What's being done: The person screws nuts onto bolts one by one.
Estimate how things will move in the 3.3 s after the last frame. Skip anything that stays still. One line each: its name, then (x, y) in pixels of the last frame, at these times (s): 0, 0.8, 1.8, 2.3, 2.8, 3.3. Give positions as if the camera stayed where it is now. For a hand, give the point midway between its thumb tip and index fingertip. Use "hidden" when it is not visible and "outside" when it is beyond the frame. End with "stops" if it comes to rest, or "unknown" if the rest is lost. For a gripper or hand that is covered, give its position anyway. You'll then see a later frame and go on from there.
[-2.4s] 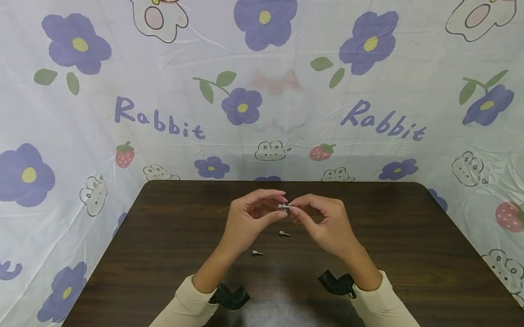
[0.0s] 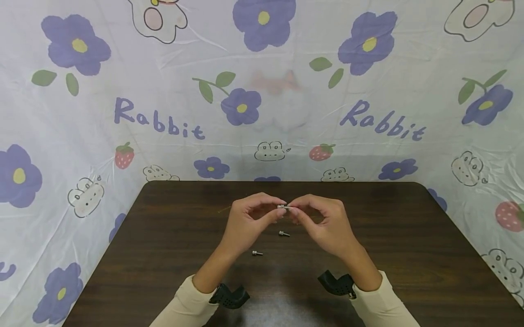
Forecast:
silver bolt: (284, 207) (284, 206) (282, 206) (287, 223) (289, 242) (290, 254)
small silver nut: (282, 207) (281, 206) (280, 206) (285, 223) (288, 242) (289, 254)
left hand: (286, 205) (286, 202) (282, 202) (284, 217) (288, 233) (290, 245)
right hand: (292, 207) (292, 207) (288, 206) (291, 221) (293, 237) (295, 248)

